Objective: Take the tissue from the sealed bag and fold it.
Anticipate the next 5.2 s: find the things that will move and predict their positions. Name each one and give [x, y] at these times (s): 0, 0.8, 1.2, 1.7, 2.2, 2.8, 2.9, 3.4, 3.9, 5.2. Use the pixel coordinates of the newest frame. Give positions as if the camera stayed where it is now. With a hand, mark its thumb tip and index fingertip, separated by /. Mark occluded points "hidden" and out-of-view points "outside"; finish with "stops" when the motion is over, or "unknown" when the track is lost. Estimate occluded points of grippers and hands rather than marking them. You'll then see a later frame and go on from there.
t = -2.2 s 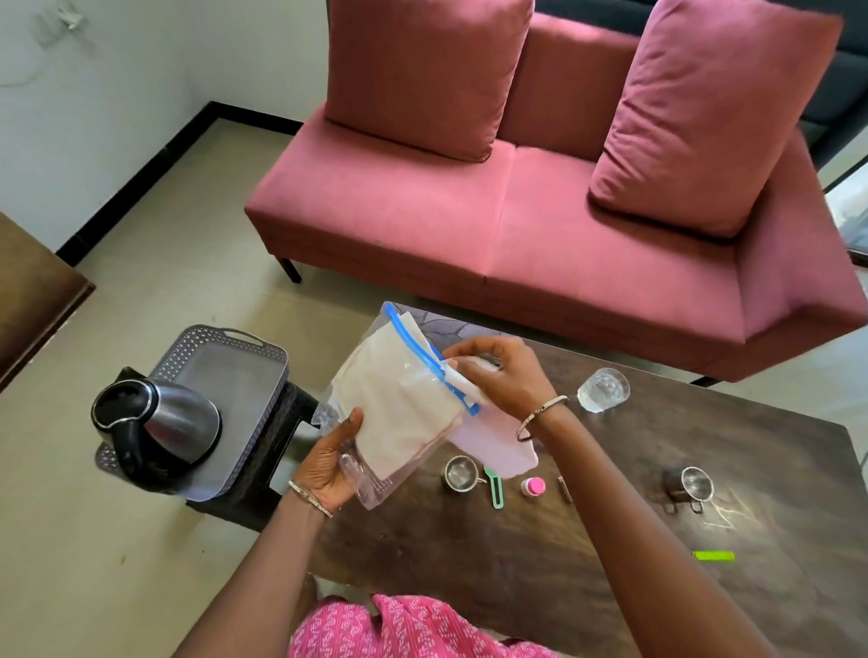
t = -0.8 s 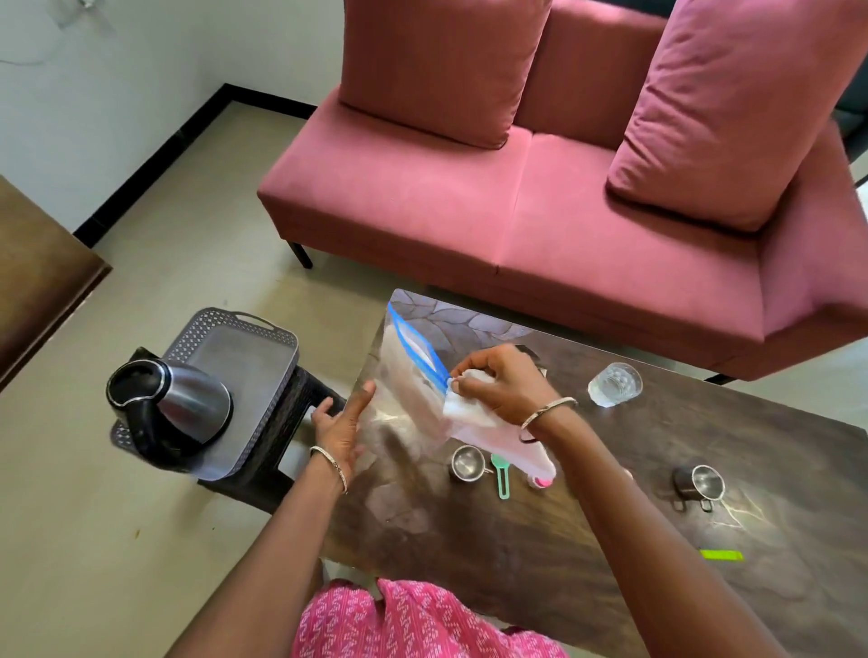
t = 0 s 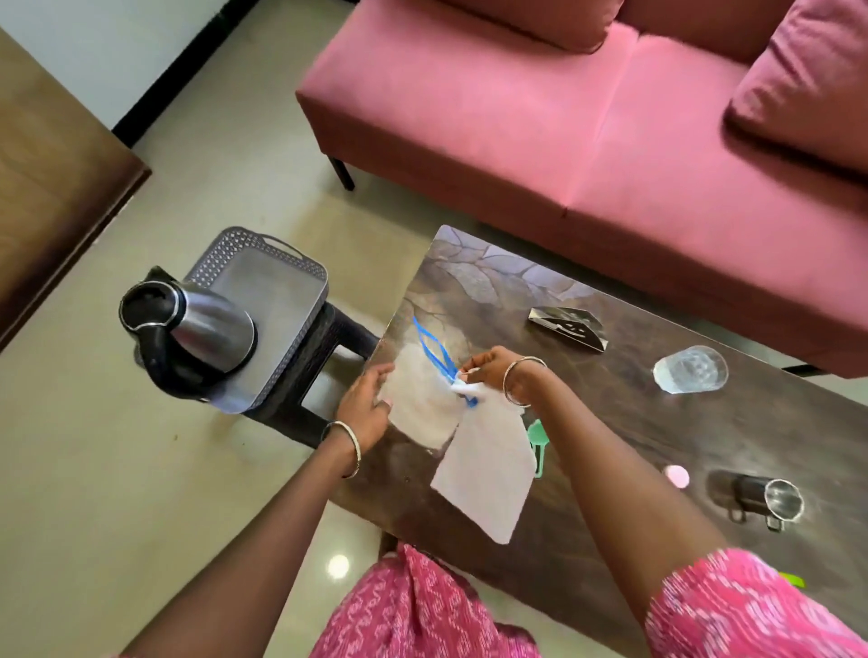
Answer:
white tissue: [486, 461] [533, 378] [550, 357] [549, 361] [568, 354] [632, 354] [640, 346] [721, 364] [680, 336] [698, 377]
left hand: [384, 406]/[394, 371] [492, 359]/[492, 327] [515, 339]/[515, 336] [522, 302]/[538, 285] [537, 314]/[562, 282] [602, 293]/[595, 271] [612, 290]/[606, 259] [652, 292]/[639, 283] [631, 224]/[624, 226] [607, 332]/[603, 316]
right hand: [466, 381]/[465, 379] [520, 322]/[503, 336] [548, 278]/[526, 312] [597, 308]/[564, 325] [657, 359]/[648, 367] [676, 366]/[716, 335] [695, 363]/[711, 342] [790, 350]/[772, 345] [722, 383]/[734, 329] [738, 371]/[733, 377]

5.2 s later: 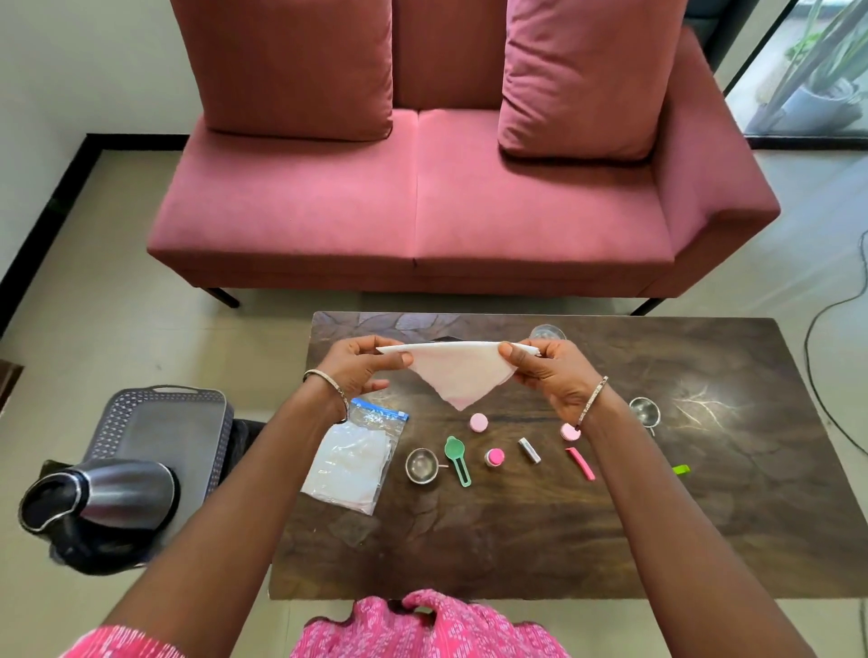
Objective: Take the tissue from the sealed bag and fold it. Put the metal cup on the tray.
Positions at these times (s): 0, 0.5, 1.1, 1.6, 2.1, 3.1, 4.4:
white tissue: [458, 369] [474, 377] [454, 350] [447, 355] [445, 354] [446, 346] [446, 346]
left hand: [411, 360]/[405, 350] [423, 342]/[423, 352] [418, 346]/[414, 340] [416, 347]/[412, 337] [391, 350]/[402, 344] [418, 425]/[422, 422] [449, 456]/[454, 461]
right hand: [500, 350]/[500, 355] [508, 353]/[504, 357] [488, 336]/[489, 333] [477, 346]/[480, 340] [484, 347]/[486, 348] [497, 425]/[490, 421] [629, 469]/[622, 463]

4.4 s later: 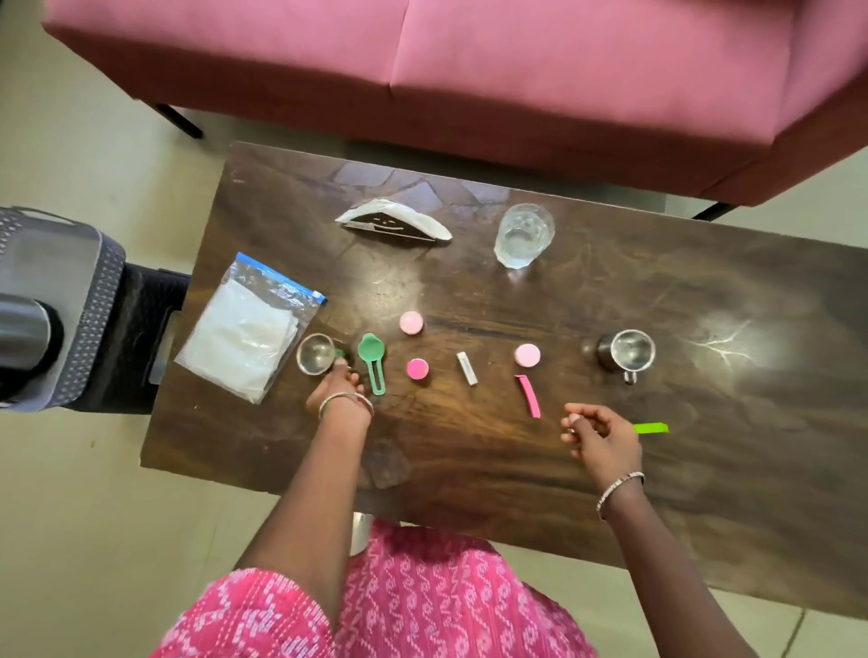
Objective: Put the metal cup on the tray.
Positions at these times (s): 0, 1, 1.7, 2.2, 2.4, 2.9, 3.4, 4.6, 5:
small steel cup: [317, 354] [495, 333] [248, 360] outside outside outside outside outside outside
small steel cup: [628, 350] [621, 350] [380, 363] [28, 337] outside outside [15, 242] [37, 244] [37, 244]
left hand: [347, 359]/[346, 367] [497, 363]/[494, 367] [239, 409]/[235, 415] outside outside outside outside outside outside
right hand: [576, 420]/[568, 411] [617, 379]/[606, 385] [370, 403]/[359, 413] [24, 392]/[14, 400] outside outside [15, 270]/[7, 280] [33, 279]/[44, 272] [40, 299]/[32, 295]

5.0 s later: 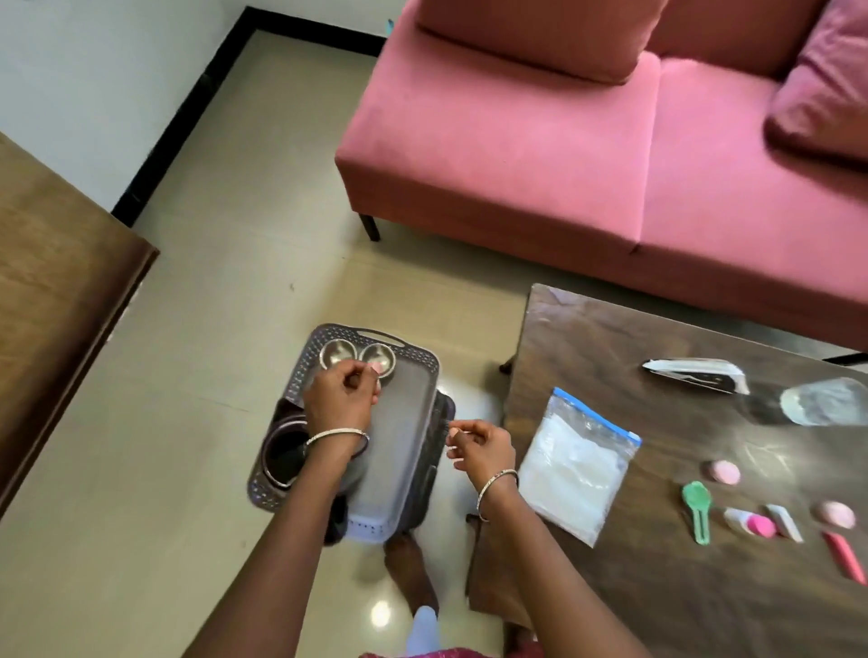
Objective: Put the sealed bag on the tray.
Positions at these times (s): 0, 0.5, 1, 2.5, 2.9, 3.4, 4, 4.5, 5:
clear zip bag of tissues with blue seal: [576, 464] [576, 464] [568, 462] [807, 623] [756, 614] [720, 536] [612, 541] [435, 441] [339, 374]
left hand: [375, 365]/[379, 380] [567, 443]/[565, 447] [607, 463]/[590, 440] [807, 589]/[795, 584] [692, 577]/[671, 573] [591, 454]/[620, 478] [474, 503]/[461, 509] [343, 384]/[350, 381] [288, 374]/[286, 343]
right hand: [458, 436]/[449, 432] [656, 465]/[651, 458] [621, 433]/[621, 433] [811, 590]/[811, 585] [863, 572]/[860, 580] outside [699, 476]/[707, 492] [508, 387]/[507, 389] [372, 370]/[371, 349]

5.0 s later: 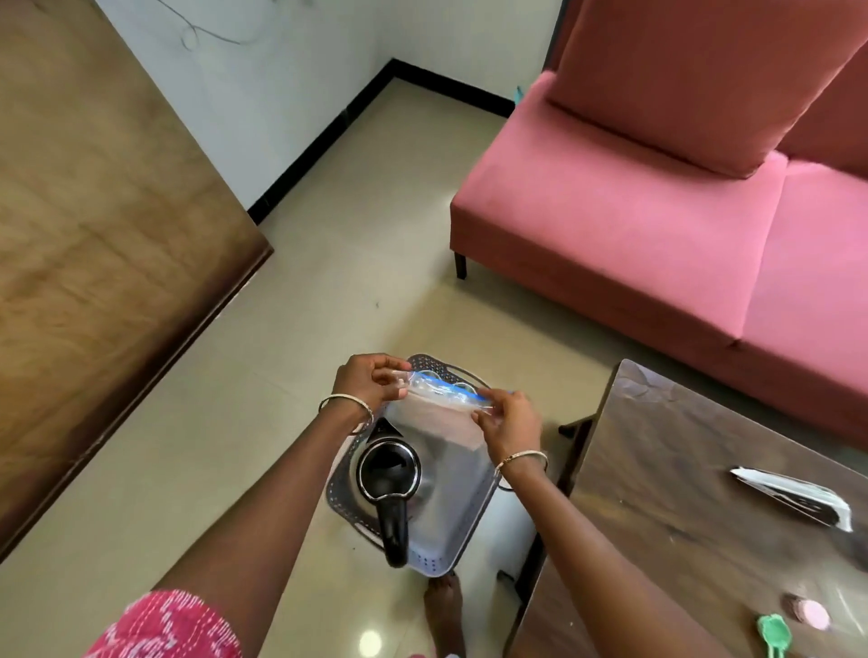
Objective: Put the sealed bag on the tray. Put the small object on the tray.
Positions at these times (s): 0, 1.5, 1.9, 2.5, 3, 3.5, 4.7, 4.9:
green plastic scoop: [774, 635] [774, 635] [774, 635] [774, 635] [774, 635] [780, 640] [580, 598] [520, 532]
small bottle with bright pink cap: outside outside outside outside outside outside outside [686, 625]
left hand: [403, 400]/[406, 372] [443, 394]/[451, 389] [640, 587]/[650, 585] outside outside [790, 653]/[778, 656] [586, 620]/[582, 614] [521, 562]/[518, 546]
right hand: [476, 415]/[477, 394] [536, 453]/[530, 454] [736, 606]/[723, 605] outside outside outside outside [666, 639]/[679, 627]

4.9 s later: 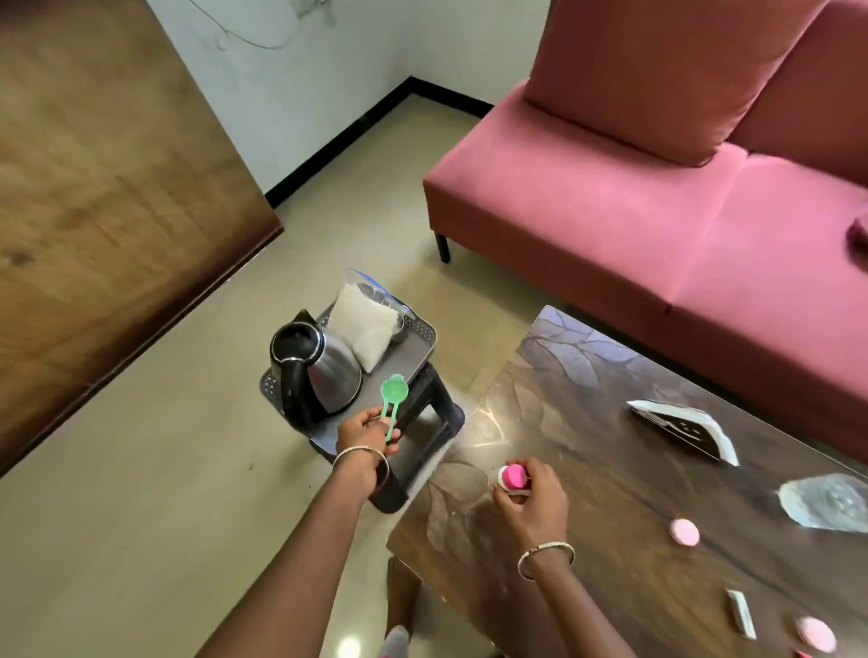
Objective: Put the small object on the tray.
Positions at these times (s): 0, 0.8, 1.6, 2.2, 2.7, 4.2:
green plastic scoop: [393, 400] [406, 351] stops
small bottle with bright pink cap: [513, 476] [422, 343] stops
small jar with pale pink lid: [684, 532] [684, 532] [684, 532] [684, 532] [684, 532] [632, 503]
small jar with pale pink lid: [814, 634] [814, 634] [814, 634] [814, 634] [814, 634] [724, 542]
left hand: [386, 419]/[388, 409] [402, 372]/[403, 365] [398, 374]/[402, 368] [477, 409]/[480, 405] [662, 515]/[673, 510] [639, 521]/[642, 493]
right hand: [495, 488]/[507, 477] [415, 345]/[425, 337] [416, 353]/[423, 340] [564, 437]/[567, 425] outside [711, 547]/[734, 533]

